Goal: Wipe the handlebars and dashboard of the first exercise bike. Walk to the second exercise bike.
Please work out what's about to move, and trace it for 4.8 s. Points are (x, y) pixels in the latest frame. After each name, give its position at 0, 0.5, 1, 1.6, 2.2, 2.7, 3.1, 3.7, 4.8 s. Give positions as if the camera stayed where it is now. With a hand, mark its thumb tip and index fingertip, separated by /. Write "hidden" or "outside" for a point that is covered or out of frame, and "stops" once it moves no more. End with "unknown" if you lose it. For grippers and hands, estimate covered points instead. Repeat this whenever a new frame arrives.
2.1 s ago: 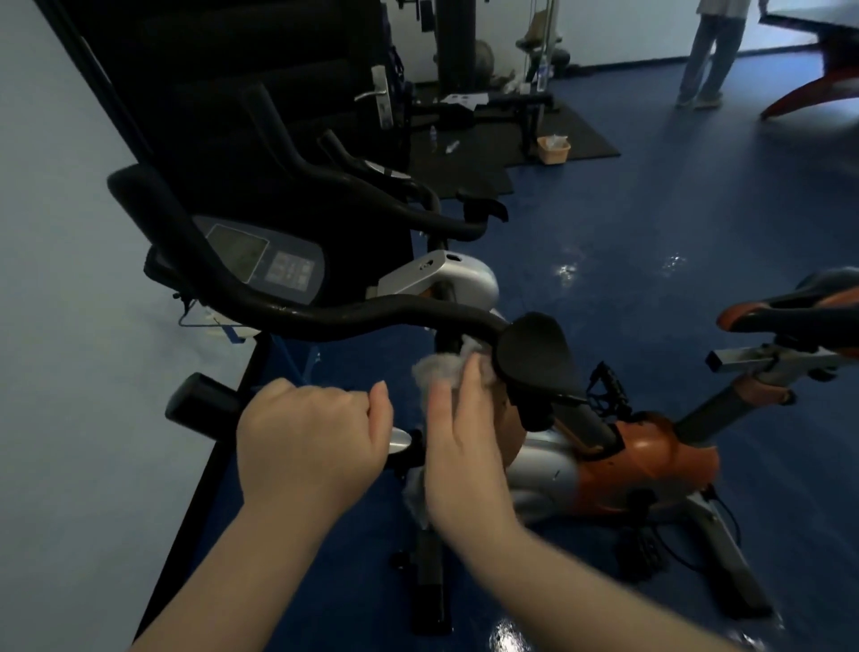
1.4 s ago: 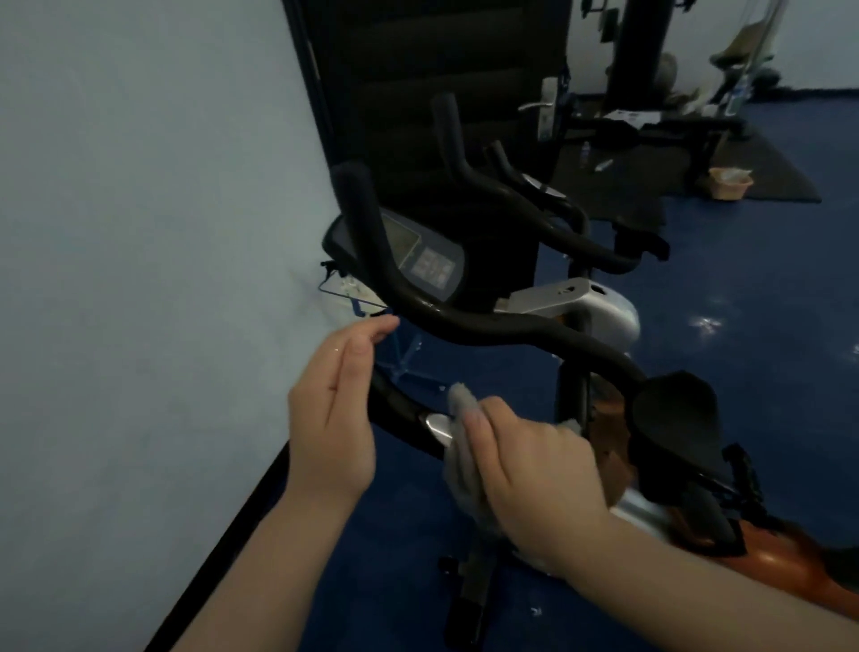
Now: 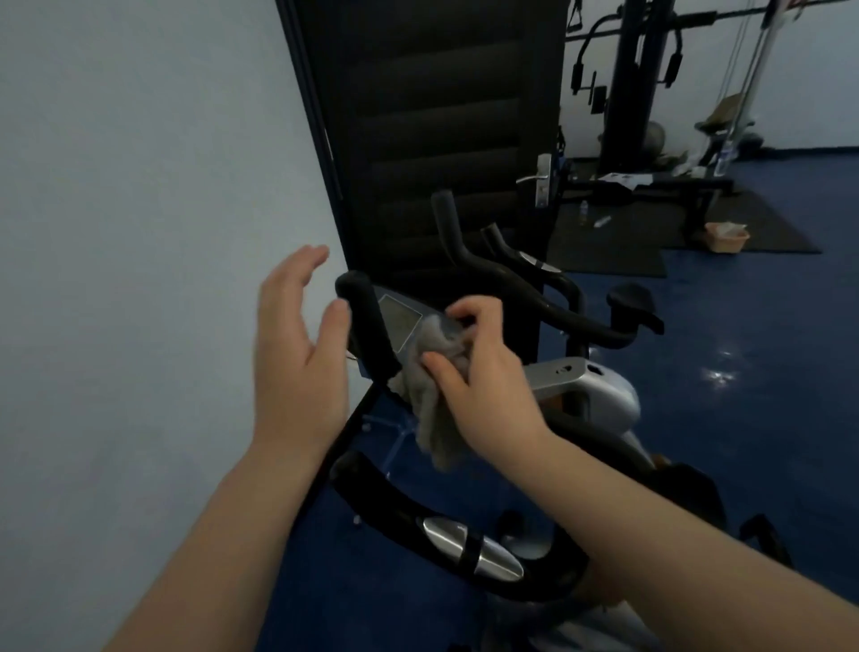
gray cleaning cloth: (427, 387) (450, 415) (432, 426) (462, 425) outside outside hidden hidden outside
left hand: (336, 300)/(326, 251) (377, 307)/(363, 259) (373, 307)/(361, 261) (406, 373)/(381, 302) (586, 651)/(589, 600) outside outside outside outside
right hand: (428, 348)/(441, 320) (451, 387)/(463, 383) (440, 374)/(453, 386) (465, 375)/(478, 378) outside/(673, 618) outside unknown

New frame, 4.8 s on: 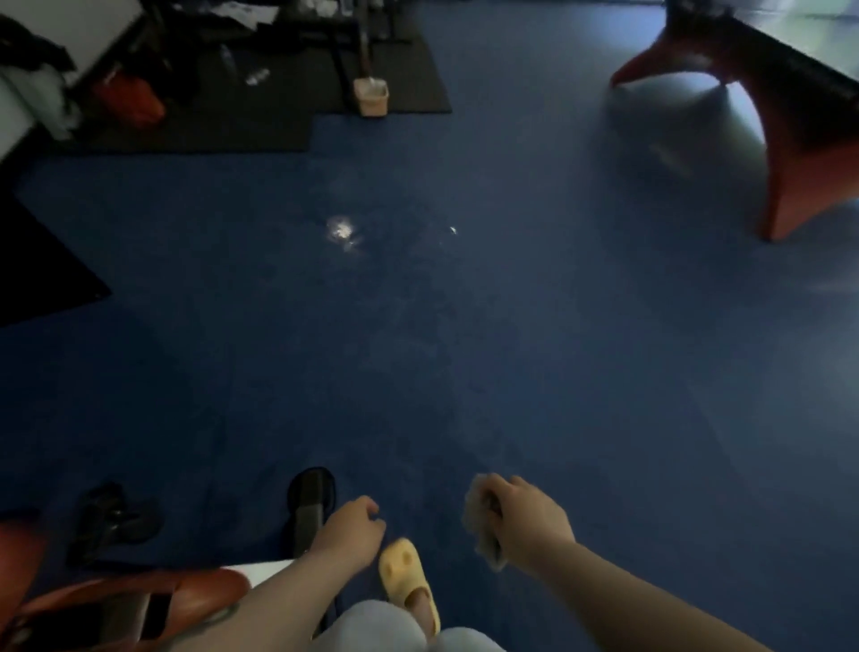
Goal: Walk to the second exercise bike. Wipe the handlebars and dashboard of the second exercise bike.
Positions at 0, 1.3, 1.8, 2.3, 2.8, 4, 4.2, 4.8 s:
gray cleaning cloth: (482, 518) (290, 251) (169, 239) (19, 250) outside outside outside outside
left hand: (377, 516)/(379, 507) (250, 304)/(260, 311) (149, 296)/(158, 303) (22, 301)/(32, 313) outside outside outside outside
right hand: (483, 512)/(479, 496) (300, 248)/(281, 248) (174, 234)/(157, 239) (18, 246)/(3, 252) outside outside outside outside

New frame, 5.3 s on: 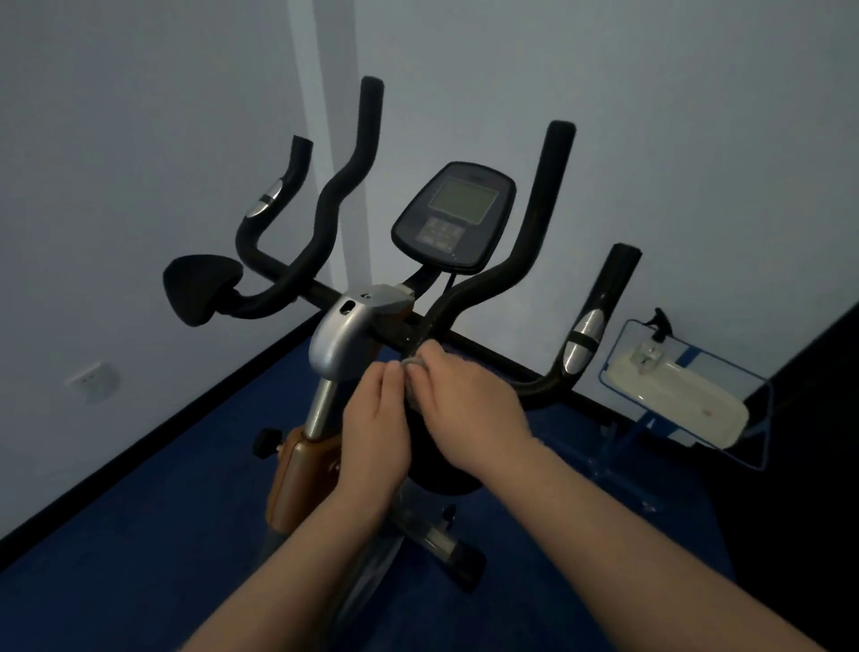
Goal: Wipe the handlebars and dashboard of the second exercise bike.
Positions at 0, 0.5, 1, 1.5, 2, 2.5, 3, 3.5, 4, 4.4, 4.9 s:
gray cleaning cloth: (412, 374) (466, 416) (482, 452) (464, 363) (445, 354) (550, 383) (547, 367) (592, 280) (589, 270) (605, 264) (614, 278)
left hand: (397, 364)/(416, 388) (403, 376)/(418, 395) (407, 377)/(422, 391) (453, 364)/(446, 366) (447, 368)/(443, 375) (523, 333)/(518, 348) (532, 342)/(507, 377) (531, 337)/(506, 374) stops
right hand: (409, 363)/(415, 372) (472, 417)/(481, 414) (500, 400)/(505, 398) (457, 377)/(476, 363) (429, 364)/(444, 354) (548, 355)/(546, 355) (553, 340)/(553, 345) (628, 238)/(615, 244) (653, 235)/(615, 248) (610, 248)/(627, 234) (643, 289)/(628, 275)

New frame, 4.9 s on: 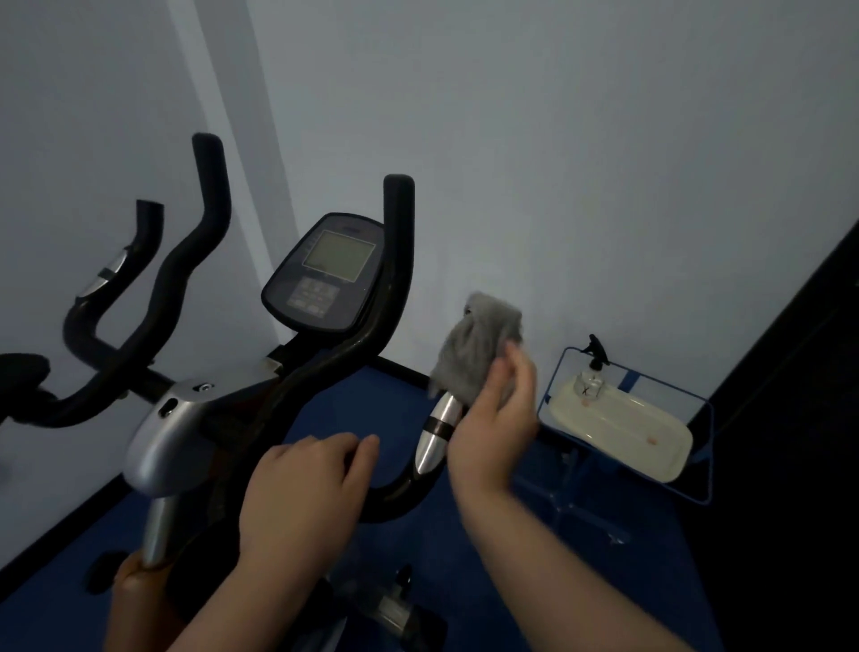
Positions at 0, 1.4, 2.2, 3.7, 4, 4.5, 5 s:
gray cleaning cloth: (474, 347) (413, 483) (391, 568) (424, 436) (468, 355) (489, 360) (453, 424)
left hand: (371, 431)/(353, 476) (316, 435)/(326, 449) (242, 468)/(251, 453) (274, 461)/(271, 449) (273, 458)/(267, 450) (271, 457)/(265, 446) (225, 484)/(240, 468)
right hand: (503, 359)/(491, 340) (413, 431)/(432, 431) (329, 470)/(307, 439) (423, 394)/(440, 395) (466, 285)/(473, 316) (409, 436)/(418, 448) (302, 480)/(345, 472)

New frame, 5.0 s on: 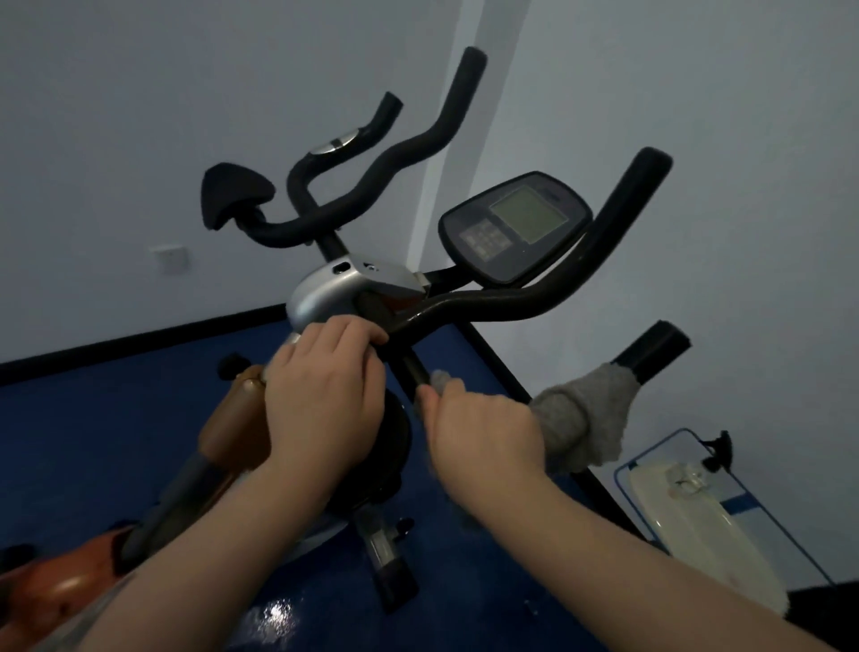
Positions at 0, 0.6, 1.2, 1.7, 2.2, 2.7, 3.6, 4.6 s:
gray cleaning cloth: (577, 419) (430, 396) (389, 360) (396, 345) (388, 349) (395, 337) (463, 323) (484, 276)
left hand: (366, 350)/(377, 345) (350, 348)/(358, 349) (336, 355)/(332, 358) (339, 358)/(335, 361) (338, 359)/(332, 366) (339, 362)/(337, 371) (380, 318)/(388, 313) (397, 327)/(406, 307)
right hand: (418, 384)/(449, 402) (421, 386)/(423, 376) (373, 322)/(380, 318) (369, 341)/(379, 327) (352, 317)/(370, 303) (370, 314)/(395, 312) (443, 290)/(450, 293) (456, 270)/(469, 265)

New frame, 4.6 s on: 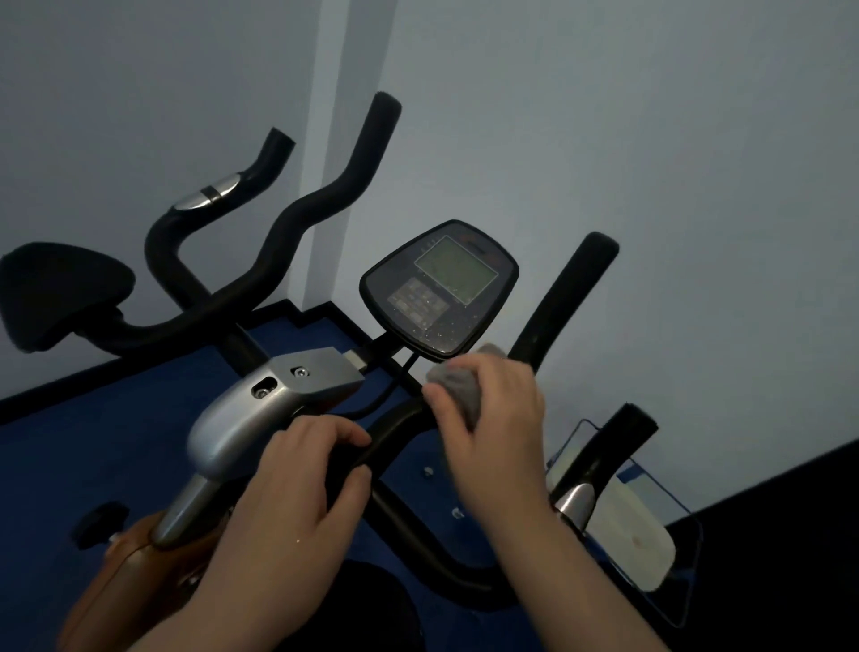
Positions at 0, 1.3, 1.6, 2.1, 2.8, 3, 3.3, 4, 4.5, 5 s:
gray cleaning cloth: (459, 384) (482, 413) (458, 418) (461, 411) (467, 411) (521, 353) (584, 317) (625, 288) (603, 272) (558, 323)
left hand: (374, 476)/(380, 446) (434, 365)/(452, 374) (421, 382)/(440, 392) (361, 385)/(385, 379) (386, 368)/(406, 381) (461, 346)/(475, 364) (510, 325)/(520, 345) (514, 346)/(511, 363) (514, 350)/(500, 370) (518, 348)/(513, 381)
right hand: (427, 382)/(437, 370) (489, 384)/(481, 362) (445, 422)/(441, 382) (469, 399)/(450, 363) (483, 413)/(445, 379) (524, 377)/(515, 337) (625, 268)/(649, 237) (639, 243)/(630, 216) (616, 242)/(606, 210) (583, 305)/(587, 286)

